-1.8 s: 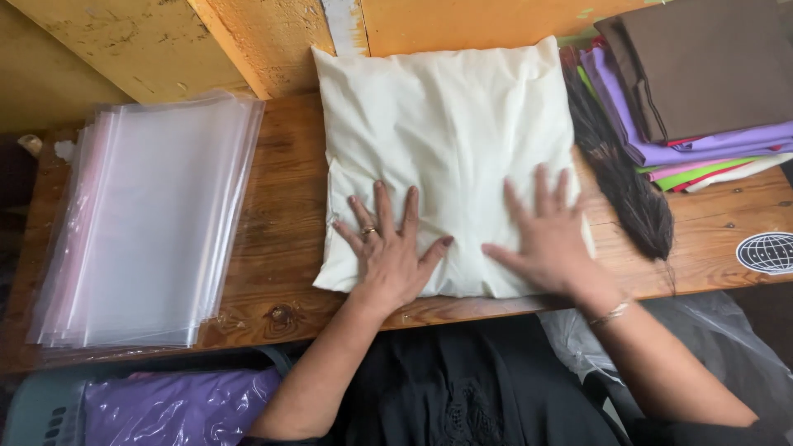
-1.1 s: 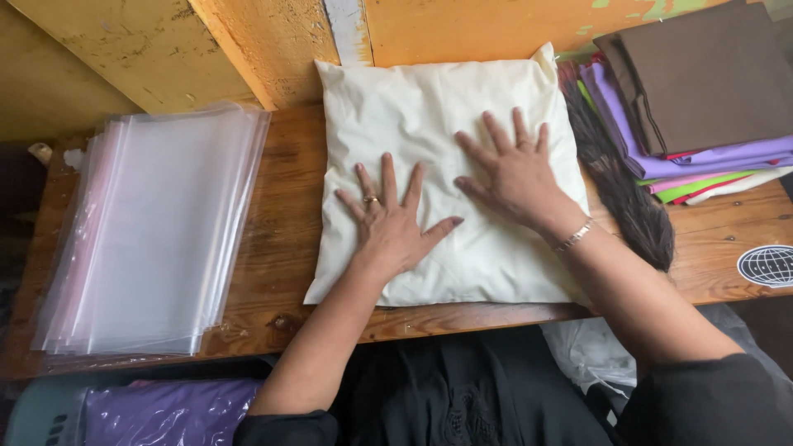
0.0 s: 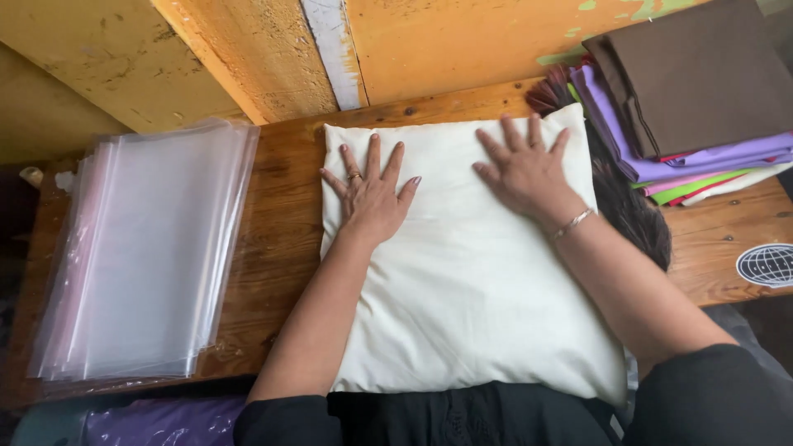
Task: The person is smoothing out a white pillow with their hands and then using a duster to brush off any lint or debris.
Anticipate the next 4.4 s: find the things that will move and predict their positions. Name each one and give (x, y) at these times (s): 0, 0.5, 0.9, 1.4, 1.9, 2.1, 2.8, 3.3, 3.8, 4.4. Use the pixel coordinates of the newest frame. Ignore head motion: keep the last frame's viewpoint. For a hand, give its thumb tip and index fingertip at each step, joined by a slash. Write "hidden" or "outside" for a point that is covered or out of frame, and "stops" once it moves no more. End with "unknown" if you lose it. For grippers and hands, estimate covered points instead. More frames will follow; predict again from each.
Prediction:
white square pillow: (468, 258) (467, 265) (460, 253) (459, 223) (441, 248) (452, 241) (448, 249) (465, 244) (461, 264) (455, 282)
left hand: (414, 180)/(398, 147) (407, 190)/(395, 190) (393, 180)/(387, 188) (343, 209)/(340, 241) (424, 227)/(389, 194) (439, 236)/(414, 190) (442, 240)/(425, 201) (412, 229)/(394, 235) (427, 193)/(413, 163) (404, 197)/(399, 197)
right hand: (477, 167)/(480, 133) (478, 176)/(507, 129) (520, 274)/(518, 240) (512, 114)/(521, 116) (451, 251)/(457, 204) (478, 246)/(477, 204) (447, 238)/(446, 209) (547, 188)/(547, 189) (460, 218)/(474, 178) (454, 194)/(449, 178)

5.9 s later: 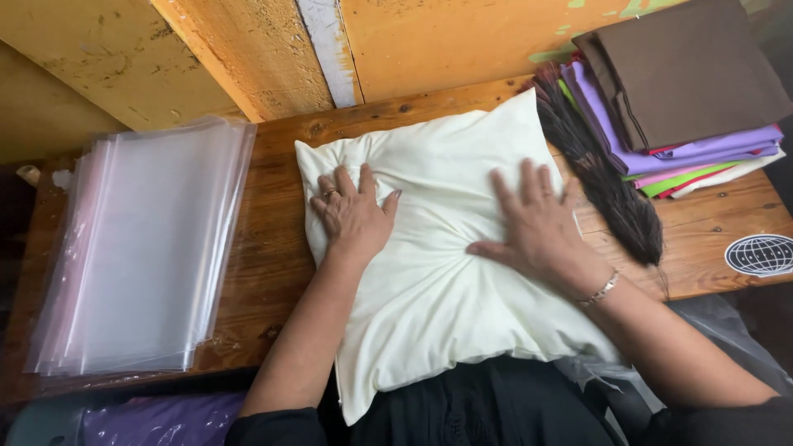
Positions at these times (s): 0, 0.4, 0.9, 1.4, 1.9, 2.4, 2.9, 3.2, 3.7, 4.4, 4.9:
white square pillow: (446, 248) (453, 223) (424, 212) (435, 216) (438, 262) (433, 269) (441, 253) (423, 273) (441, 258) (438, 269) (441, 112)
left hand: (395, 193)/(362, 168) (346, 178)/(337, 194) (400, 201)/(365, 169) (425, 212)/(398, 182) (417, 185)/(393, 152) (414, 195)/(397, 199) (411, 187)/(401, 154) (396, 171)/(373, 145) (409, 185)/(394, 154) (376, 234)/(314, 178) (310, 112)/(247, 75)
right hand: (472, 249)/(490, 173) (525, 155)/(530, 156) (438, 229)/(446, 186) (455, 204)/(470, 188) (429, 205)/(431, 164) (418, 190)/(409, 158) (457, 155)/(462, 133) (421, 212)/(412, 186) (469, 169)/(479, 134) (491, 227)/(508, 188) (569, 136)/(590, 82)

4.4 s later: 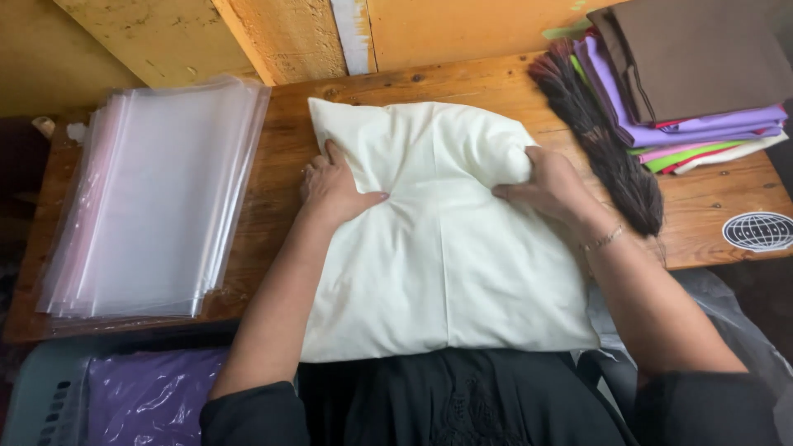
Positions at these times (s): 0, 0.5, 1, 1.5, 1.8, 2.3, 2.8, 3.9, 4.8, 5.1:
white square pillow: (444, 235) (465, 47) (429, 158) (418, 139) (418, 179) (422, 232) (427, 230) (433, 219) (441, 233) (444, 249)
left hand: (385, 198)/(326, 140) (341, 34)/outside (411, 151)/(389, 121) (418, 145)/(400, 110) (425, 186)/(401, 163) (410, 161)/(391, 112) (412, 154)/(400, 130) (374, 123)/(364, 99) (413, 161)/(370, 119) (429, 160)/(409, 159)
right hand: (497, 196)/(516, 160) (585, 86)/(608, 30) (465, 191)/(465, 149) (425, 156)/(434, 121) (452, 177)/(464, 161) (404, 163)/(412, 127) (413, 157)/(428, 129) (414, 143)/(414, 108) (476, 159)/(514, 110) (453, 148)/(465, 122)

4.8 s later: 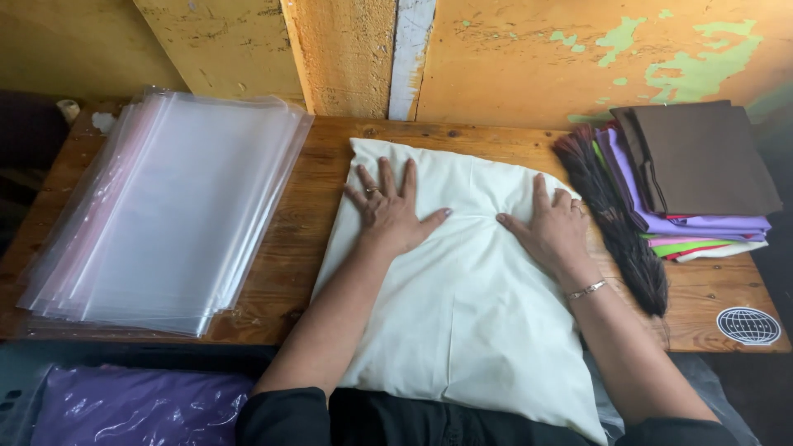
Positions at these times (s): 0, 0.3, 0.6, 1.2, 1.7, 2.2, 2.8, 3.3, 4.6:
white square pillow: (458, 282) (459, 299) (452, 294) (489, 229) (487, 236) (484, 226) (496, 234) (452, 246) (456, 240)
dark feather duster: (615, 223) (615, 223) (615, 223) (615, 223) (615, 223) (615, 223) (621, 231) (708, 161) (450, 223)
left hand: (447, 211)/(409, 164) (456, 211)/(436, 206) (449, 206)/(423, 163) (456, 205)/(446, 159) (469, 266)/(454, 224) (443, 248)/(419, 204) (468, 243)/(436, 197) (428, 279)/(445, 253) (426, 232)/(416, 200)
right hand: (500, 217)/(538, 179) (479, 204)/(491, 181) (465, 234)/(479, 198) (504, 222)/(518, 182) (475, 296)/(481, 252) (521, 258)/(525, 226) (616, 269)/(666, 253) (709, 279)/(711, 253) (523, 299)/(509, 270)

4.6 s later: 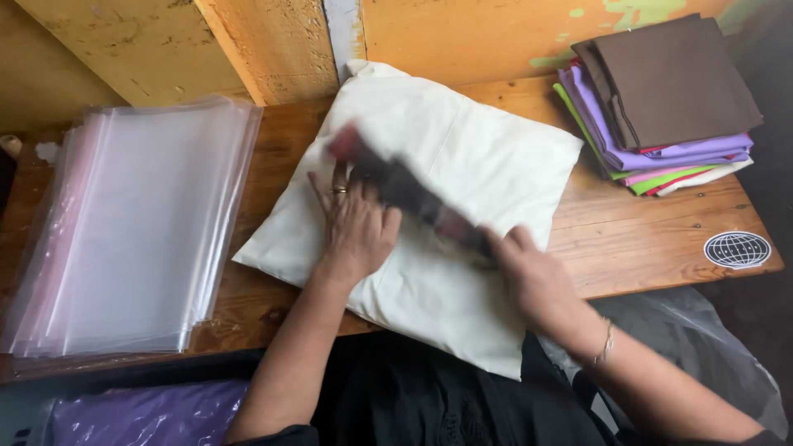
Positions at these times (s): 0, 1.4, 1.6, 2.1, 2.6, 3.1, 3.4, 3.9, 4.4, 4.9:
white square pillow: (421, 213) (452, 207) (467, 225) (466, 218) (466, 218) (466, 218) (466, 218) (425, 224) (443, 230) (443, 220)
dark feather duster: (415, 196) (446, 62) (458, 43) (586, 123) (533, 124) (488, 159) (517, 140) (556, 169) (479, 104) (590, 154)
left hand: (394, 208)/(381, 178) (439, 238)/(386, 214) (442, 229)/(399, 205) (446, 222)/(413, 181) (443, 227)/(411, 185) (434, 229)/(399, 186) (436, 226)/(396, 188) (405, 230)/(373, 176) (425, 217)/(373, 182) (441, 224)/(414, 185)
right hand: (503, 261)/(486, 234) (532, 99)/(531, 87) (502, 130)/(508, 121) (587, 190)/(576, 172) (585, 194)/(585, 193) (530, 250)/(532, 225) (541, 252)/(537, 215) (560, 226)/(569, 211) (507, 191)/(514, 181) (594, 212)/(596, 212)

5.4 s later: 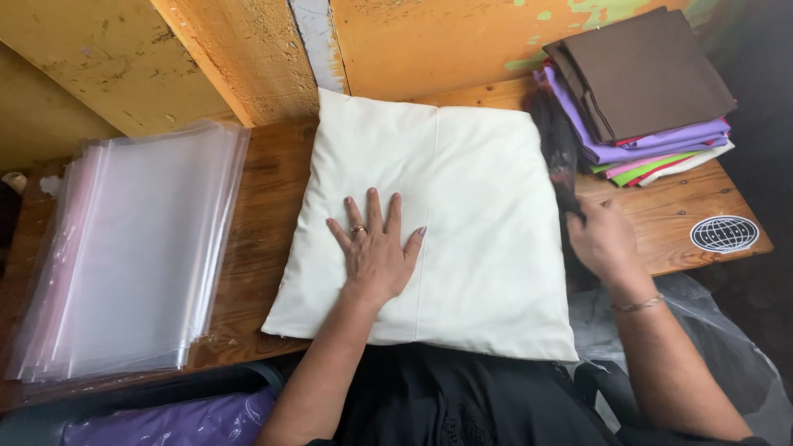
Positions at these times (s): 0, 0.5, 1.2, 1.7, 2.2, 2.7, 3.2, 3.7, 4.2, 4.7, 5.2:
white square pillow: (428, 227) (398, 224) (413, 210) (415, 213) (420, 215) (420, 215) (420, 215) (415, 216) (421, 227) (435, 225) (433, 219)
dark feather duster: (558, 151) (460, 86) (545, 141) (533, 150) (452, 187) (353, 229) (421, 165) (523, 184) (401, 93) (523, 155) (419, 205)
left hand: (423, 230)/(394, 198) (411, 230)/(382, 214) (430, 245)/(394, 208) (432, 253)/(382, 234) (424, 247)/(386, 211) (430, 244)/(389, 211) (432, 248)/(393, 210) (396, 245)/(367, 212) (467, 292)/(451, 254) (436, 229)/(401, 196) (417, 239)/(376, 188)
right hand: (570, 218)/(574, 201) (492, 170)/(493, 151) (565, 197)/(567, 195) (549, 223)/(558, 214) (513, 254)/(498, 220) (438, 265)/(403, 239) (481, 253)/(464, 224) (537, 235)/(539, 217) (477, 149)/(481, 144) (541, 229)/(527, 206) (486, 278)/(470, 242)

